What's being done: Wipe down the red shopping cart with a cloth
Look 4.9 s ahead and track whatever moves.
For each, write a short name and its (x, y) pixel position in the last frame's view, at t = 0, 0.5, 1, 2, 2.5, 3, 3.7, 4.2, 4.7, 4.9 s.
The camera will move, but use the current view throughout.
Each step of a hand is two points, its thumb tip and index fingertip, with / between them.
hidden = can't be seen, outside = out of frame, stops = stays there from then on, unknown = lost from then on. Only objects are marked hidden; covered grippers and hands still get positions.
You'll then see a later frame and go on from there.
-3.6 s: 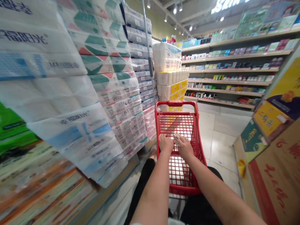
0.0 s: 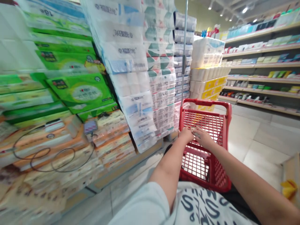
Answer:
small white cloth: (193, 131) (198, 130) (196, 129) (194, 129) (194, 128) (199, 120) (195, 119) (197, 117) (194, 117) (198, 116)
left hand: (193, 134)/(193, 132) (195, 137)/(196, 136) (191, 135)/(189, 136) (189, 135)/(188, 134) (186, 127)/(184, 124) (188, 125)/(185, 127) (186, 123)/(185, 124) (187, 121)/(187, 123) stops
right hand: (195, 136)/(191, 131) (202, 136)/(197, 130) (201, 136)/(194, 128) (198, 137)/(192, 129) (199, 133)/(193, 126) (203, 129)/(196, 122) (194, 123)/(194, 116) (196, 119)/(193, 116) stops

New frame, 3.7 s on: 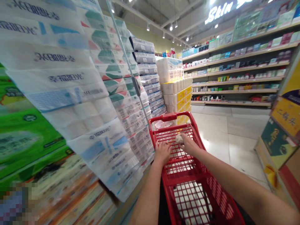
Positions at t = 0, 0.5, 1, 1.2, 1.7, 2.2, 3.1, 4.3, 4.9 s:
small white cloth: (179, 139) (181, 135) (177, 136) (181, 134) (177, 135) (176, 136) (176, 134) (165, 133) (174, 129)
right hand: (179, 144)/(178, 135) (180, 138)/(176, 136) (179, 138)/(176, 136) (180, 137)/(177, 134) (178, 138)/(174, 136) (177, 136)/(175, 137) (175, 134)/(173, 134) (168, 136)/(165, 133) (175, 131)/(174, 124)

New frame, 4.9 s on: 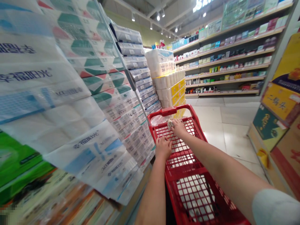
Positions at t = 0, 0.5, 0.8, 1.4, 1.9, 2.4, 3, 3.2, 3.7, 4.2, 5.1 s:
small white cloth: (171, 125) (159, 132) (164, 130) (186, 120) (167, 127) (163, 133) (169, 136) (170, 137) (175, 145) (177, 141) (183, 137)
right hand: (172, 127)/(170, 120) (161, 135)/(156, 132) (167, 134)/(162, 131) (188, 123)/(185, 121) (169, 129)/(165, 126) (166, 138)/(161, 133) (171, 141)/(167, 138) (172, 142)/(168, 141) (180, 149)/(172, 147) (182, 143)/(173, 140) (189, 141)/(181, 138)

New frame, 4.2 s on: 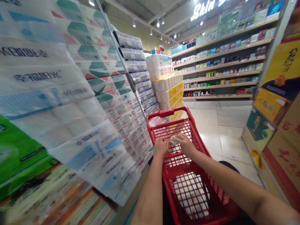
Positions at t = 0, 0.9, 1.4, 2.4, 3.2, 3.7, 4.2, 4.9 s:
small white cloth: (173, 140) (180, 136) (180, 136) (178, 132) (176, 141) (174, 141) (183, 134) (176, 134)
left hand: (169, 141)/(168, 144) (169, 141)/(168, 143) (169, 141)/(168, 144) (169, 142)/(168, 144) (169, 142)/(168, 144) (167, 142)/(167, 142) (181, 144)/(185, 134) (175, 146)/(176, 136)
right hand: (179, 142)/(170, 139) (185, 140)/(177, 137) (184, 139)/(177, 136) (186, 139)/(179, 131) (188, 149)/(177, 136) (189, 148)/(176, 137) (190, 146)/(181, 133) (188, 147)/(177, 140)

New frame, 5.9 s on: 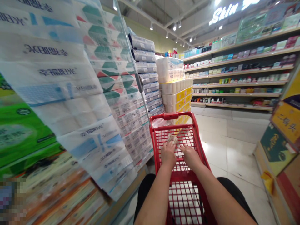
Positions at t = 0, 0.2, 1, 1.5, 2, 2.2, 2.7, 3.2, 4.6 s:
left hand: (172, 151)/(176, 145) (170, 149)/(170, 141) (171, 148)/(171, 141) (173, 153)/(177, 145) (174, 150)/(176, 142) (174, 152)/(176, 144) (170, 151)/(173, 142) (172, 150)/(173, 142) (174, 149)/(176, 142)

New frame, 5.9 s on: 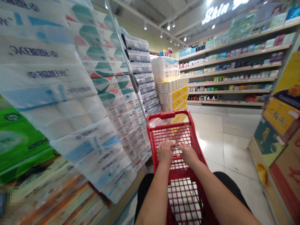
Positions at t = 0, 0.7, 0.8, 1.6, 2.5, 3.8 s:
small white cloth: (173, 143) (174, 143) (164, 142) (168, 140) stops

